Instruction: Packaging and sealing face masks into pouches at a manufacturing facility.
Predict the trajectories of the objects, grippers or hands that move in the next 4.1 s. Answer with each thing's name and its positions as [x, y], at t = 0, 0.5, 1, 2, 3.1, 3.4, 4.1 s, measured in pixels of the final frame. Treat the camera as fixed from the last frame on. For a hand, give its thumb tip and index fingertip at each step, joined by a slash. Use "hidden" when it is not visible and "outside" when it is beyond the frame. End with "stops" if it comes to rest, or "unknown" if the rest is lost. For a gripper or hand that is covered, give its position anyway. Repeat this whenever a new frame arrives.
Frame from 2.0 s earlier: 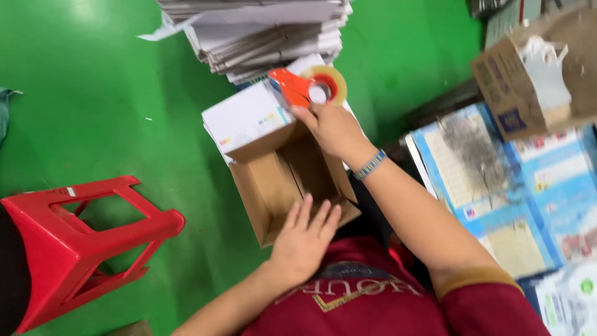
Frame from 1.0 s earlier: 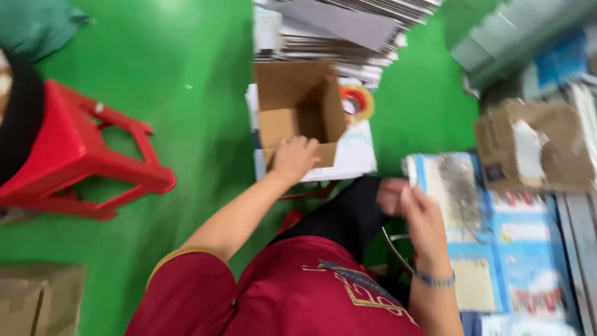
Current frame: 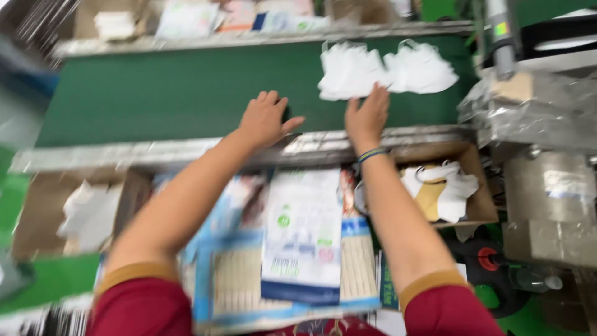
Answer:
stack of white face masks: [352, 72] [339, 94] [204, 301] outside [264, 331] [259, 327] hidden
white and blue mask pouch: [303, 233] [303, 233] [303, 233] [303, 233] [309, 251] [308, 237] outside
left hand: [301, 121]/[285, 100] [337, 103]/[321, 73] [200, 299]/[200, 270] outside/[192, 313] [250, 329]/[264, 308] [249, 316]/[264, 295] [276, 335]/[294, 323]
right hand: [354, 98]/[378, 82] [361, 97]/[385, 84] [227, 318]/[215, 282] outside/[230, 326] [300, 311]/[291, 298] [290, 306]/[292, 284] outside

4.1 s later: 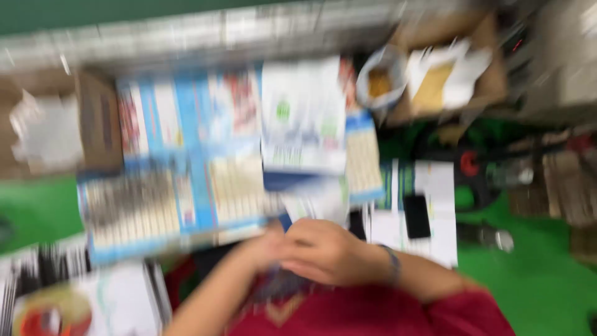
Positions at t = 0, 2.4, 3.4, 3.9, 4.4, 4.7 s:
white and blue mask pouch: [312, 207] [126, 207] [182, 124] [186, 109] [196, 122] [163, 115]
left hand: [298, 199]/[312, 188] [165, 234]/[161, 215] [198, 146]/[182, 128] [199, 130]/[185, 110] [198, 145]/[185, 126] [167, 136]/[148, 117]
right hand: [291, 267]/[259, 256] [253, 332]/[240, 327] outside unknown

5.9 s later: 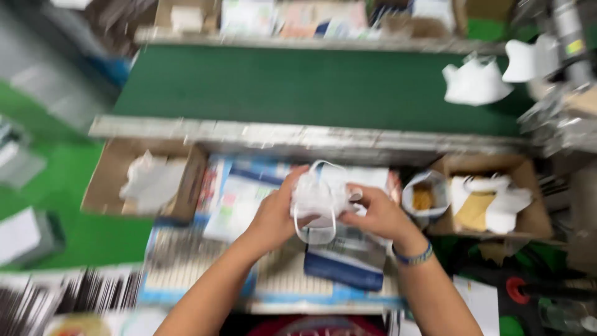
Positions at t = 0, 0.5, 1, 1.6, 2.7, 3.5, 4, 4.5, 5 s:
stack of white face masks: [320, 199] [288, 293] outside outside [330, 268] outside hidden hidden hidden
stack of white face masks: hidden hidden hidden hidden [418, 139] [418, 139] [418, 139] [418, 139] [411, 42]
white and blue mask pouch: [350, 238] [350, 238] [350, 238] [377, 239] [376, 261] outside [324, 329] [259, 175] [253, 174]
left hand: [318, 220]/[304, 169] [263, 302]/[256, 277] outside/[263, 312] outside [322, 274]/[325, 264] outside [290, 323]/[292, 313] [283, 206]/[273, 170] [279, 169]/[271, 139]
right hand: [343, 215]/[335, 194] [274, 305]/[272, 284] [318, 318]/[316, 305] [366, 293]/[365, 278] [330, 279]/[331, 253] outside [326, 319]/[319, 311] [292, 194]/[298, 184] [416, 60]/[445, 43]

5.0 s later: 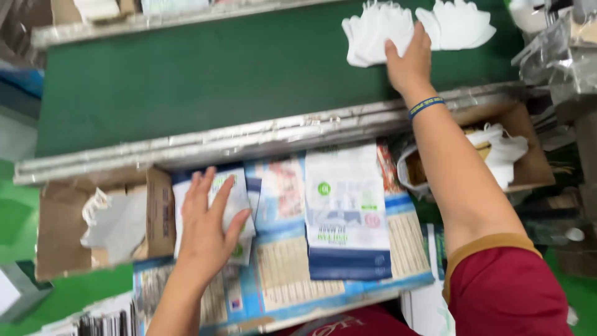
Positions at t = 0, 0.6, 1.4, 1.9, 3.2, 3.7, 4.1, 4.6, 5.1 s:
stack of white face masks: [378, 35] [338, 52] outside outside [289, 334] hidden hidden hidden hidden
white and blue mask pouch: [213, 210] [216, 230] [216, 230] [216, 230] [216, 230] [216, 230] [216, 230] hidden hidden
white and blue mask pouch: [347, 211] [347, 211] [347, 211] [354, 246] [350, 297] outside outside [234, 240] [206, 226]
left hand: [245, 210]/[228, 175] [313, 94]/[282, 57] outside/[244, 324] outside [309, 310]/[312, 297] outside outside [227, 226]/[211, 201] [226, 231]/[212, 206]
right hand: [378, 47]/[407, 26] [329, 99]/[338, 55] outside/[271, 329] [353, 311]/[351, 296] [313, 324]/[310, 294] outside outside [261, 220]/[271, 219] [251, 211]/[260, 176]

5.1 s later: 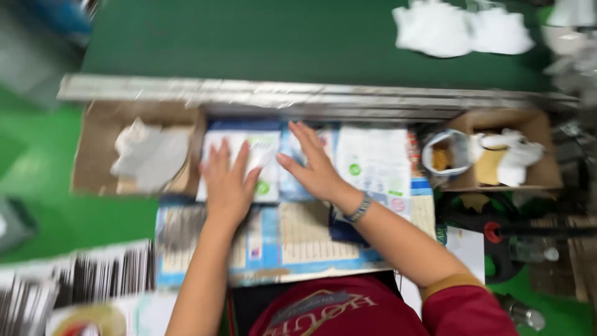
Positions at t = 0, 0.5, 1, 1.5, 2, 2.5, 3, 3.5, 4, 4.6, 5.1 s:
stack of white face masks: [432, 30] [392, 3] [376, 67] [306, 279] [302, 282] [282, 331] [386, 309] [385, 281] [343, 259] hidden hidden
white and blue mask pouch: [241, 163] [256, 165] stops
white and blue mask pouch: [373, 177] [373, 177] [373, 177] [373, 177] [373, 177] [373, 177] [390, 191] [391, 193] [388, 226] [355, 299] [355, 303]
left hand: [259, 170]/[247, 144] [326, 81]/[308, 60] [356, 98]/[326, 55] [300, 271]/[292, 241] [295, 265]/[289, 251] [279, 294]/[275, 277] [369, 302]/[369, 293] [361, 260]/[369, 239] [345, 248]/[350, 235] [342, 314]/[343, 306] [353, 309]/[344, 303]
right hand: [286, 153]/[296, 120] [388, 33]/[408, 17] [378, 77]/[370, 61] [310, 267]/[299, 244] [307, 280]/[301, 257] [373, 263]/[371, 253] [390, 238]/[386, 227] [395, 240]/[381, 232] [359, 263]/[359, 235] [360, 309]/[354, 294] [364, 297]/[361, 293]

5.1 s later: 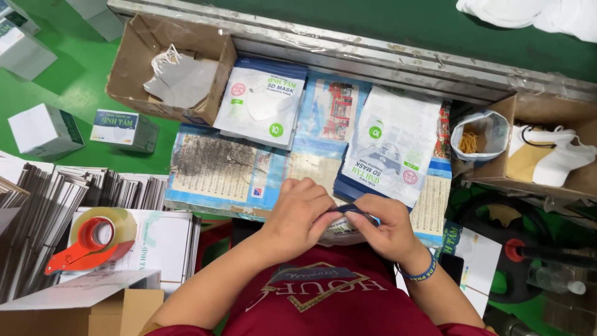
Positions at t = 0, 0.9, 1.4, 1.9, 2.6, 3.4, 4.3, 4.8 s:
stack of white face masks: [499, 11] [499, 11] outside [377, 61] [308, 192] [385, 230] [355, 167] hidden
white and blue mask pouch: [345, 227] [250, 82] [274, 81] stops
white and blue mask pouch: [390, 147] [390, 147] [390, 147] [390, 147] [390, 147] [403, 137] [404, 172] [372, 192]
left hand: [338, 219]/[331, 213] [276, 77]/[262, 45] outside [334, 120]/[334, 89] [292, 198]/[289, 173] [376, 234]/[375, 221] [355, 170]/[358, 162] [375, 197]/[386, 194]
right hand: [353, 217]/[351, 215] outside outside [363, 116]/[353, 88] [316, 203]/[312, 185] [403, 177]/[400, 164] [362, 177]/[369, 148] [355, 216]/[349, 186]

